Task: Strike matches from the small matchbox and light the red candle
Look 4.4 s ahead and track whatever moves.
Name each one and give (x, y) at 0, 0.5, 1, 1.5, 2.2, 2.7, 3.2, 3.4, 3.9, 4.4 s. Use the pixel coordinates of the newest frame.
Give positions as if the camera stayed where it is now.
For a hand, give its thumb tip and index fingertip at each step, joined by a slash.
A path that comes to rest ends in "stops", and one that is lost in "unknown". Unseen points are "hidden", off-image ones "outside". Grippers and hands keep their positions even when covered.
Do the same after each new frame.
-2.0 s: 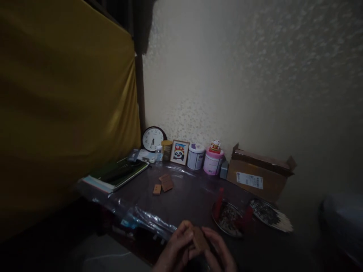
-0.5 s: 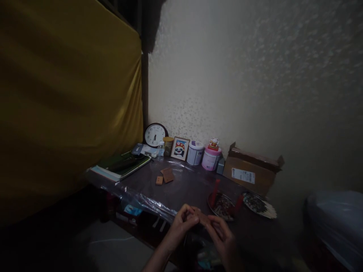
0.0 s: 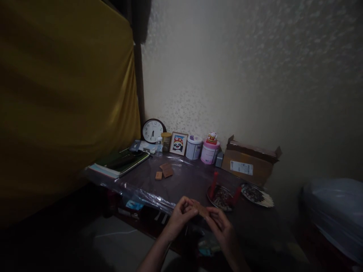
left hand: (196, 211)/(193, 206) (196, 210)/(194, 208) (194, 209)/(192, 208) (196, 211)/(193, 208) (199, 217)/(195, 212) (200, 217)/(195, 212) (201, 219)/(196, 213) (200, 219)/(196, 213) (201, 219)/(196, 214) (192, 207)/(189, 204)
right hand: (207, 216)/(206, 211) (207, 216)/(208, 212) (208, 217)/(209, 212) (209, 217)/(209, 212) (210, 219)/(209, 222) (211, 220)/(209, 223) (212, 221)/(210, 224) (211, 222)/(210, 225) (213, 223)/(212, 226) (217, 215)/(216, 213)

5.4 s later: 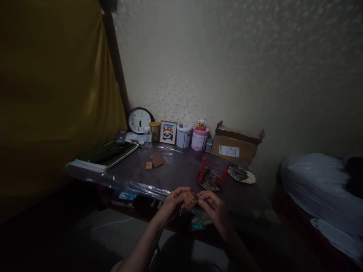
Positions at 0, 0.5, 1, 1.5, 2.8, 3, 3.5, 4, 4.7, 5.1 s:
small brown matchbox: (189, 199) (189, 198) (193, 196) (193, 196) (191, 194) stops
wooden matchstick: (196, 196) hidden hidden hidden (211, 188) (216, 186) (217, 188) (210, 192) stops
left hand: (188, 194)/(189, 190) (187, 193)/(186, 191) (191, 198)/(192, 190) (194, 203)/(193, 192) (189, 198)/(189, 190) (187, 195)/(188, 189) (189, 195)/(190, 189) stops
right hand: (199, 200)/(201, 201) (196, 201)/(198, 203) (198, 198)/(201, 200) (198, 198)/(200, 201) (208, 193)/(210, 196) (213, 190)/(214, 184) (216, 192)/(216, 184) (213, 188)/(212, 191) stops

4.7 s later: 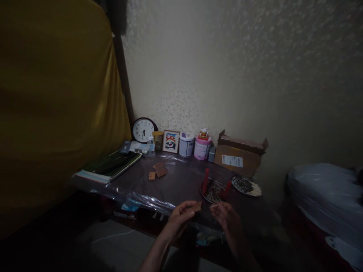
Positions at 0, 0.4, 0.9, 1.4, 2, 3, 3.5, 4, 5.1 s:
small brown matchbox: (197, 206) (196, 208) (198, 209) (193, 216) (196, 220) (199, 221) (198, 221) (195, 221) (181, 222)
wooden matchstick: (214, 206) (214, 206) (216, 203) (212, 206) (206, 217) (207, 218) (217, 215) (216, 210) (219, 207)
left hand: (194, 212)/(196, 204) (194, 212)/(195, 205) (195, 213)/(196, 206) (188, 226)/(189, 214) (190, 228)/(191, 220) (194, 227)/(194, 221) (192, 224)/(193, 219) (190, 226)/(190, 220) (178, 225)/(180, 222)
right hand: (218, 203)/(217, 206) (217, 204)/(218, 207) (221, 202)/(220, 203) (218, 206)/(216, 206) (215, 228)/(210, 224) (216, 223)/(213, 224) (220, 216)/(215, 217) (223, 215)/(221, 213) (226, 209)/(223, 211)

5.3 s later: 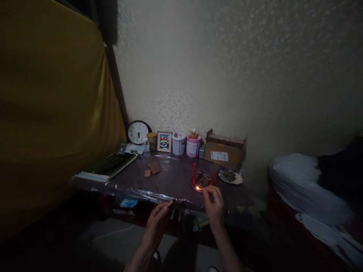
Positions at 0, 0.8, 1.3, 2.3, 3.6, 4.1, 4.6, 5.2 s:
small brown matchbox: (171, 203) (171, 201) (177, 187) (174, 184) stops
wooden matchstick: (201, 190) (200, 178) (201, 171) (197, 163) stops
left hand: (167, 207)/(170, 205) (165, 203)/(168, 200) (172, 188)/(175, 187) (169, 186)/(172, 184) stops
right hand: (206, 190)/(204, 192) (204, 180)/(203, 181) (205, 171)/(204, 173) (200, 164)/(202, 165) stops

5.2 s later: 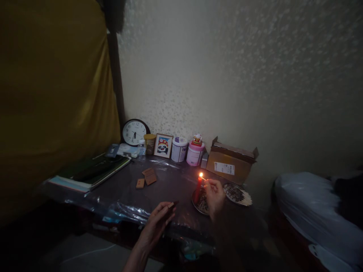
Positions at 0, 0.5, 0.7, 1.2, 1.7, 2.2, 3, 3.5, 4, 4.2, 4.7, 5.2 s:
wooden matchstick: (204, 178) (204, 178) (211, 175) (231, 184) (208, 207) (203, 220) (222, 221) (234, 217) (242, 214) (249, 209) (245, 201) (244, 199)
left hand: (167, 208)/(171, 205) (167, 207)/(170, 205) (167, 208)/(170, 205) (161, 206)/(165, 202) (160, 205)/(164, 201) (160, 206)/(164, 201) (160, 207)/(165, 201) (161, 206)/(166, 202) (162, 207)/(165, 202) (161, 208)/(164, 203) (163, 207)/(166, 204) (165, 207)/(167, 205)
right hand: (206, 181)/(207, 183) (209, 181)/(210, 182) (218, 178)/(220, 180) (230, 187)/(223, 194) (213, 202)/(215, 212) (211, 218)/(213, 224) (227, 218)/(229, 226) (260, 219)/(259, 228) (248, 216)/(249, 218) (256, 212)/(256, 214) (250, 200)/(250, 200) (248, 199)/(249, 198)

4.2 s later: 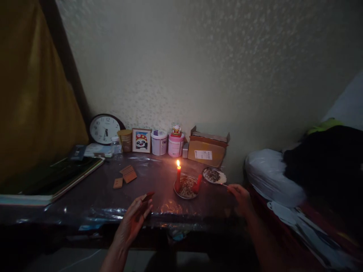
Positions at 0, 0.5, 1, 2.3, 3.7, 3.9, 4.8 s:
small brown matchbox: (148, 197) (150, 197) (151, 197) (164, 212) (163, 216) (162, 214) (163, 212)
wooden matchstick: (223, 185) (221, 179) (220, 178) hidden hidden hidden hidden
left hand: (142, 201)/(145, 196) (143, 199)/(147, 197) (145, 200)/(148, 197) (160, 217)/(161, 213) (156, 216)/(156, 214) (157, 214)/(155, 213) (160, 214)/(154, 215)
right hand: (228, 186)/(229, 188) (225, 178)/(225, 178) (224, 177)/(224, 176) (167, 216)/(166, 212) (171, 217)/(166, 210) (172, 217)/(168, 212) (170, 218)/(170, 213)

